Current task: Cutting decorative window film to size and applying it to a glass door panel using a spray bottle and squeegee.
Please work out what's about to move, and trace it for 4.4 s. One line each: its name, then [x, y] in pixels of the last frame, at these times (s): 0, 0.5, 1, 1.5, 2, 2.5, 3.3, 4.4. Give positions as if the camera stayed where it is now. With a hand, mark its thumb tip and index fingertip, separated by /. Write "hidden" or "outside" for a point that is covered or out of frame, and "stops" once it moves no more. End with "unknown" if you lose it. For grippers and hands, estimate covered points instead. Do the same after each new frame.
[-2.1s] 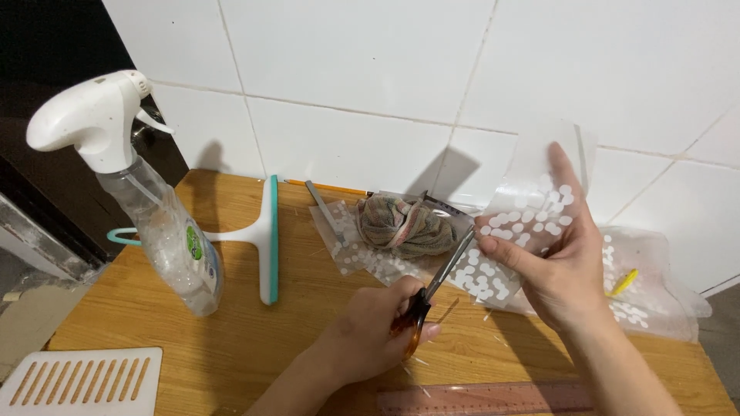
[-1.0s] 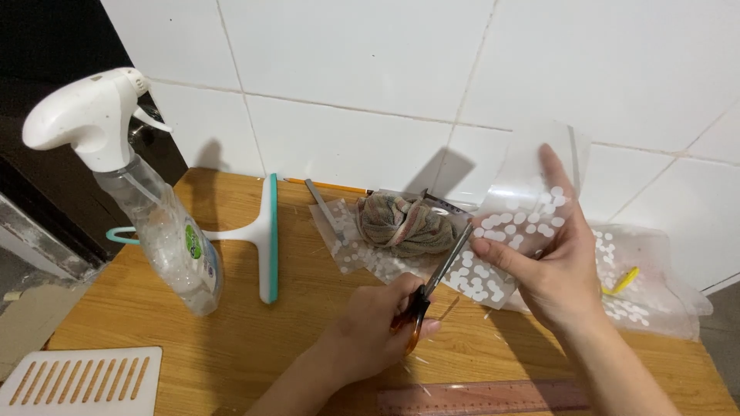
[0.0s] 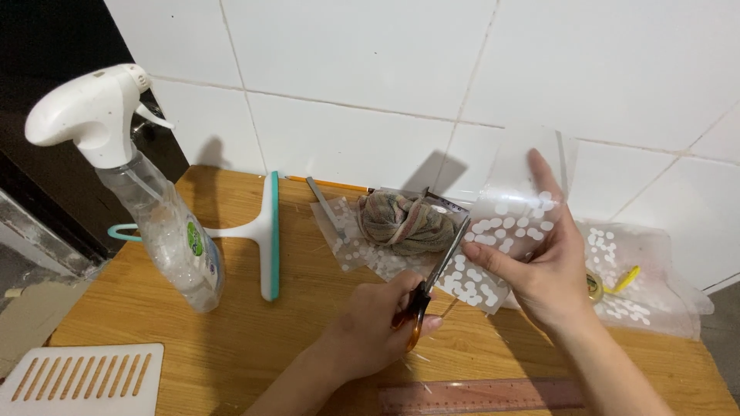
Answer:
dotted frosted window film strip: [511, 223] [503, 227] [494, 233] [488, 234] [485, 235] [483, 237] [476, 237] [474, 236]
left hand: [437, 323]/[417, 303] [437, 321]/[414, 305] [436, 318]/[415, 303] [436, 316]/[414, 301] [438, 316]/[417, 298] [438, 317]/[422, 286] [435, 311]/[420, 284] [433, 308]/[417, 283]
right hand: [469, 253]/[530, 157] [466, 258]/[524, 160] [456, 261]/[511, 166] [452, 266]/[506, 171] [448, 269]/[501, 177] [445, 273]/[495, 179] [438, 280]/[481, 186] [435, 281]/[476, 186]

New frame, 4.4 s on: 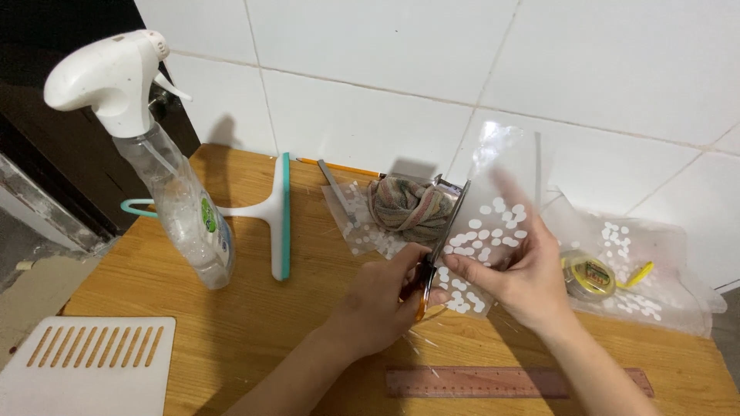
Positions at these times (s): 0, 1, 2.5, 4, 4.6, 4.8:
orange-handled scissors: [432, 259] [359, 217] [281, 194] [425, 259] [448, 277] [447, 271]
dotted frosted window film strip: [491, 222] [473, 235] [470, 298] [585, 153] [553, 183] [545, 194]
left hand: [446, 293]/[430, 269] [411, 253]/[387, 219] [358, 205]/[322, 193] [440, 292]/[438, 259] [461, 312]/[456, 275] [458, 308]/[452, 267]
right hand: [449, 266]/[495, 172] [441, 293]/[463, 201] [460, 300]/[464, 301] [549, 226]/[617, 153] [527, 233]/[581, 167] [523, 236]/[580, 166]

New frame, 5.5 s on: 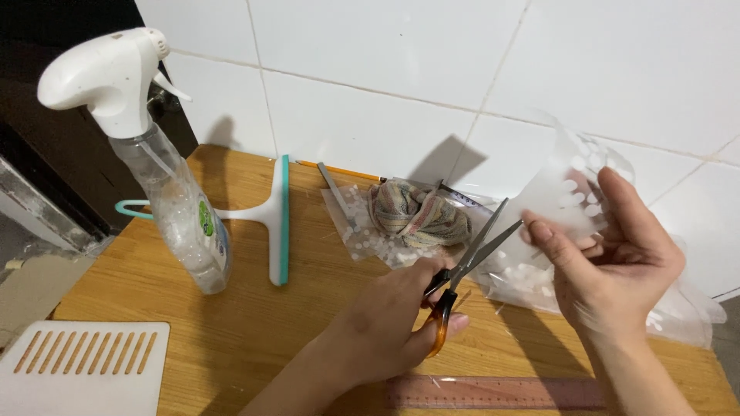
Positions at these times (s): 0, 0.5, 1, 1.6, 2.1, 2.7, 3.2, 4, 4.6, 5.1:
orange-handled scissors: [453, 278] [450, 275] [443, 271] [453, 279] [452, 287] [482, 317] [476, 307] [469, 303] [467, 299] [464, 294]
dotted frosted window film strip: [555, 206] [558, 203] [570, 199] [568, 203] [570, 204] [639, 202] [626, 203] [603, 205] [588, 205] [575, 205]
left hand: [459, 322]/[449, 269] [455, 315]/[445, 268] [451, 309]/[436, 264] [457, 320]/[439, 290] [463, 326]/[447, 294] [491, 362]/[464, 333] [488, 353]/[473, 315] [484, 347]/[461, 313] [482, 344]/[468, 311] [480, 339]/[457, 314]
right hand: [536, 235]/[601, 176] [536, 226]/[597, 177] [546, 215]/[603, 174] [546, 228]/[607, 179] [549, 232]/[615, 178] [600, 253]/[696, 174] [585, 245]/[668, 175] [568, 245]/[637, 178] [557, 247]/[618, 174] [549, 249]/[604, 178]

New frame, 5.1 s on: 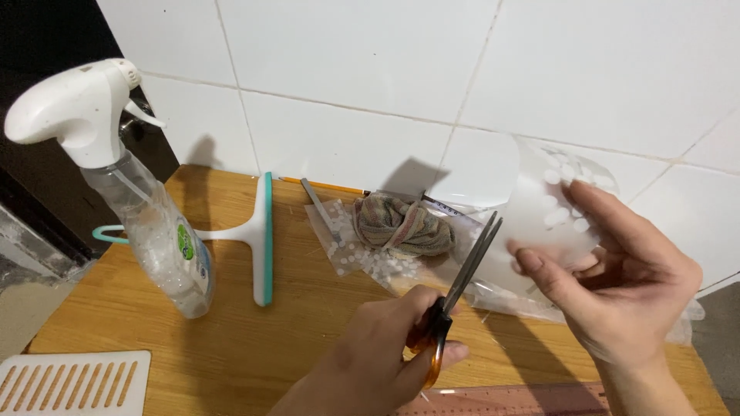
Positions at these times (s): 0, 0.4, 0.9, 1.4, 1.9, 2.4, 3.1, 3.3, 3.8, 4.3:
orange-handled scissors: [445, 307] [439, 308] [434, 307] [429, 308] [385, 263] [393, 303] hidden hidden hidden [392, 340]
dotted frosted window film strip: [546, 216] [534, 220] [521, 221] [516, 221] [519, 230] [505, 239] [474, 270] [484, 260] [488, 258] [470, 285]
left hand: [463, 352]/[439, 328] [460, 347]/[447, 318] [457, 344]/[446, 312] [454, 337]/[446, 310] [383, 288]/[377, 269] [372, 312]/[371, 300] [438, 333]/[407, 344] [426, 331]/[396, 335] [435, 370]/[416, 350] [436, 372]/[381, 346]
right hand: [523, 260]/[571, 190] [512, 262]/[557, 193] [500, 266]/[543, 197] [496, 267]/[538, 199] [513, 277]/[548, 195] [568, 276]/[527, 197] [491, 237]/[499, 279] [508, 226]/[530, 274] [512, 224]/[512, 241] [510, 212]/[475, 244]

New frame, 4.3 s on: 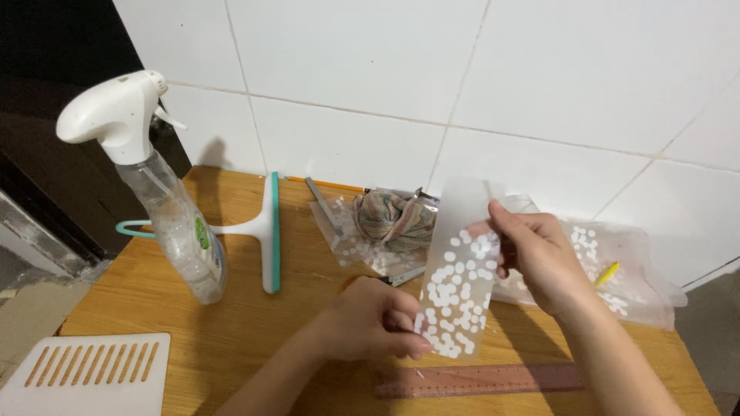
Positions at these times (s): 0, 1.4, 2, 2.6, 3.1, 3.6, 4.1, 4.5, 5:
orange-handled scissors: [387, 281] [387, 281] [387, 281] [387, 281] [387, 281] [387, 281] [389, 287] [394, 283] [353, 246]
dotted frosted window film strip: [460, 269] [440, 258] [432, 275] [428, 275] [436, 290] [432, 275] [489, 257] [533, 267] [549, 267]
left hand: [429, 348]/[379, 324] [407, 288]/[409, 289] [375, 250]/[372, 244] [336, 250]/[355, 256] [361, 261]/[379, 277] [366, 274]/[375, 238] [376, 271]/[377, 255] [347, 297]/[363, 288] [303, 262]/[332, 237]
right hand: [496, 203]/[466, 234] [447, 283]/[433, 241] [485, 286]/[451, 244] [508, 259]/[485, 201] [503, 256]/[481, 199] [508, 271]/[474, 220] [488, 282]/[490, 274] [523, 288]/[540, 300] [525, 275]/[522, 279]

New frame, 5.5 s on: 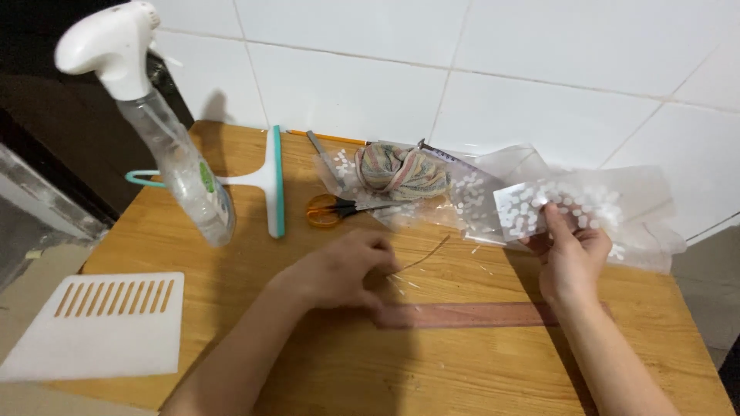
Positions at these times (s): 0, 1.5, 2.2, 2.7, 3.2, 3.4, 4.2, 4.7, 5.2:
dotted frosted window film strip: [575, 205] [488, 190] [491, 195] [466, 209] [468, 209] [474, 212] [499, 203] [435, 226] [423, 224]
left hand: [388, 311]/[393, 271] [380, 266]/[379, 267] outside unknown
right hand: [550, 204]/[550, 209] [465, 211]/[469, 211] [464, 206]/[469, 207] [437, 208]/[452, 215] [424, 219]/[434, 214] [446, 221]/[452, 219] [448, 238]/[472, 204] [402, 282]/[451, 188] [401, 267]/[433, 196]

